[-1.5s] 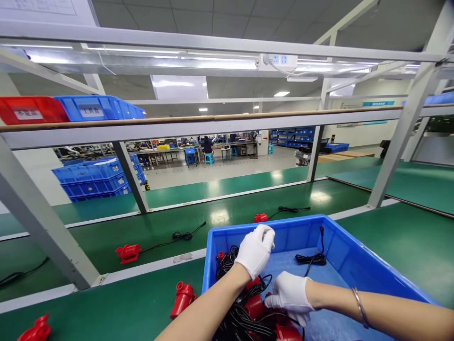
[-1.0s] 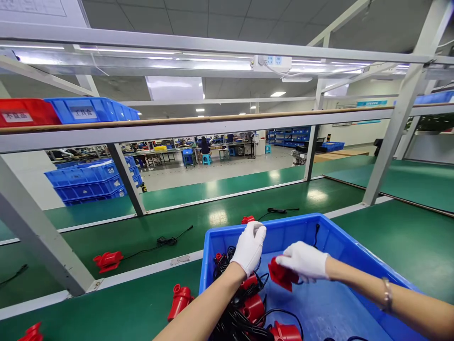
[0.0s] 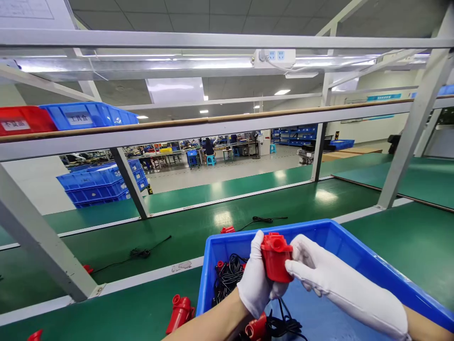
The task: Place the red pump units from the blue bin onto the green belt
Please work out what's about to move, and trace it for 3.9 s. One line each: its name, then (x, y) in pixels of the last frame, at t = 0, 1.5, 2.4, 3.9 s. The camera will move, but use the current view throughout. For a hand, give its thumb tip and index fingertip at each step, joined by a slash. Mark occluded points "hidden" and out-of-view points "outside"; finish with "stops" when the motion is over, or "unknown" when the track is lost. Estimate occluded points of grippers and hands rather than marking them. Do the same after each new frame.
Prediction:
red pump with black cord: (277, 258) (285, 267) (284, 267) (178, 214)
right hand: (284, 264)/(297, 270) (288, 283)/(299, 277) (293, 287)/(291, 273) unknown

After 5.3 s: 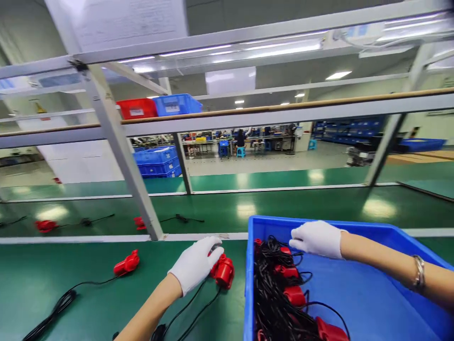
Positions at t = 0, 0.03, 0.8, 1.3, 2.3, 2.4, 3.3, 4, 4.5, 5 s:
red pump with black cord: (214, 265) (217, 262) (217, 257) stops
red pump with black cord: (331, 332) (331, 332) (329, 317) (336, 227) hidden hidden (194, 210) stops
red pump with black cord: (294, 296) (294, 296) (294, 296) (294, 296) (294, 296) (294, 296) (294, 305) (309, 241) (305, 239) (256, 238)
left hand: (222, 249)/(224, 247) (229, 246)/(231, 243) (346, 266)/(334, 257) (303, 208)/(330, 233) (197, 208)/(211, 198) (189, 211)/(204, 202) (210, 212)/(225, 207) (299, 250)/(285, 227) (309, 259)/(271, 219) (245, 220)/(274, 220)
right hand: (292, 242)/(300, 247) (299, 248)/(306, 253) (331, 322)/(339, 325) (321, 208)/(339, 236) unknown

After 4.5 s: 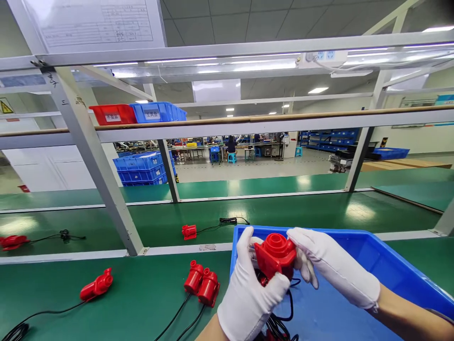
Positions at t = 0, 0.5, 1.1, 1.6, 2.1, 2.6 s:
red pump with black cord: (275, 256) (224, 259) (270, 213) (285, 198) (268, 219) (268, 219)
red pump with black cord: (272, 286) (272, 286) (272, 286) (272, 286) (272, 286) (283, 294)
left hand: (284, 275)/(249, 231) (221, 235)/(250, 233) (259, 218)/(252, 200) (261, 242)/(260, 238) (260, 242)/(261, 242) (256, 242)/(261, 245)
right hand: (286, 228)/(296, 260) (265, 222)/(274, 255) unknown

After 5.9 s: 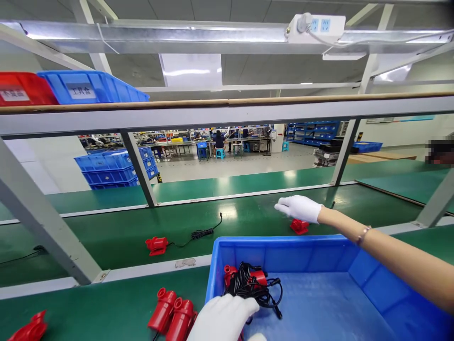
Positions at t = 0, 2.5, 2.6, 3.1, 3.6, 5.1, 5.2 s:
red pump with black cord: hidden hidden hidden hidden hidden (298, 212) (291, 219)
right hand: (277, 210)/(283, 213) (305, 243)/(308, 262) (327, 248)/(309, 255) (325, 291)/(334, 314) (342, 289)/(330, 311) (292, 211)/(295, 208) (287, 215)/(291, 213)

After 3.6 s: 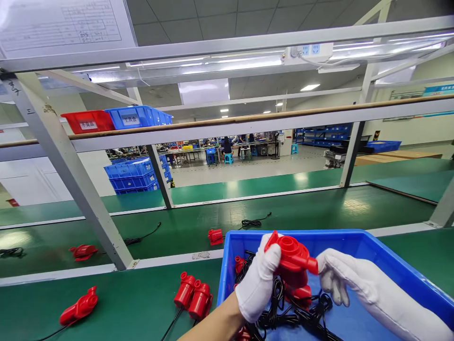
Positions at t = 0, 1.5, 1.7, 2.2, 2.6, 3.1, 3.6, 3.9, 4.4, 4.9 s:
red pump with black cord: (292, 260) (290, 203) (285, 209) (244, 225) stops
red pump with black cord: (302, 294) (302, 294) (302, 294) (292, 284) (294, 253) (280, 252) (285, 271) (300, 264) (315, 274) (317, 247)
left hand: (276, 241)/(292, 248) (277, 286)/(275, 261) (275, 282)/(275, 257) (278, 272)/(276, 259) (282, 253)/(275, 241) (259, 220)/(299, 248) (266, 227)/(304, 265) (287, 245)/(296, 256) (337, 318)/(299, 242) (323, 286)/(299, 238)
right hand: (323, 260)/(317, 279) (295, 210)/(299, 207) (291, 214)/(296, 212) (286, 283)/(291, 274) (290, 239)/(303, 242) (312, 253)/(329, 271) (317, 274)/(334, 290) (325, 266)/(321, 294) (338, 302)/(316, 289) (349, 246)/(323, 260)

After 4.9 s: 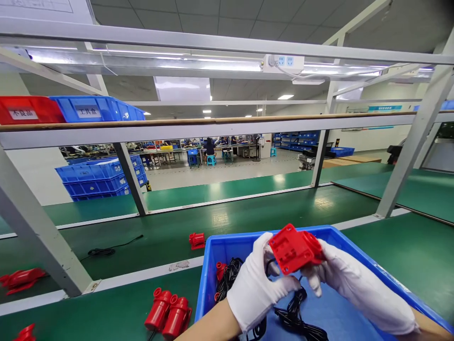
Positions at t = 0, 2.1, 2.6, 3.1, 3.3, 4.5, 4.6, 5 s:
red pump with black cord: (294, 249) (256, 233) stops
red pump with black cord: hidden hidden hidden (266, 332) (273, 270) (274, 270) (281, 260) (291, 272)
left hand: (300, 287)/(278, 240) (237, 230)/(237, 225) (250, 239)/(253, 235) (249, 237)/(252, 237) (247, 235)/(248, 234) (252, 235)/(288, 252) (263, 244)/(277, 243) (308, 306)/(271, 249)
right hand: (321, 244)/(300, 260) (248, 297)/(250, 293) unknown

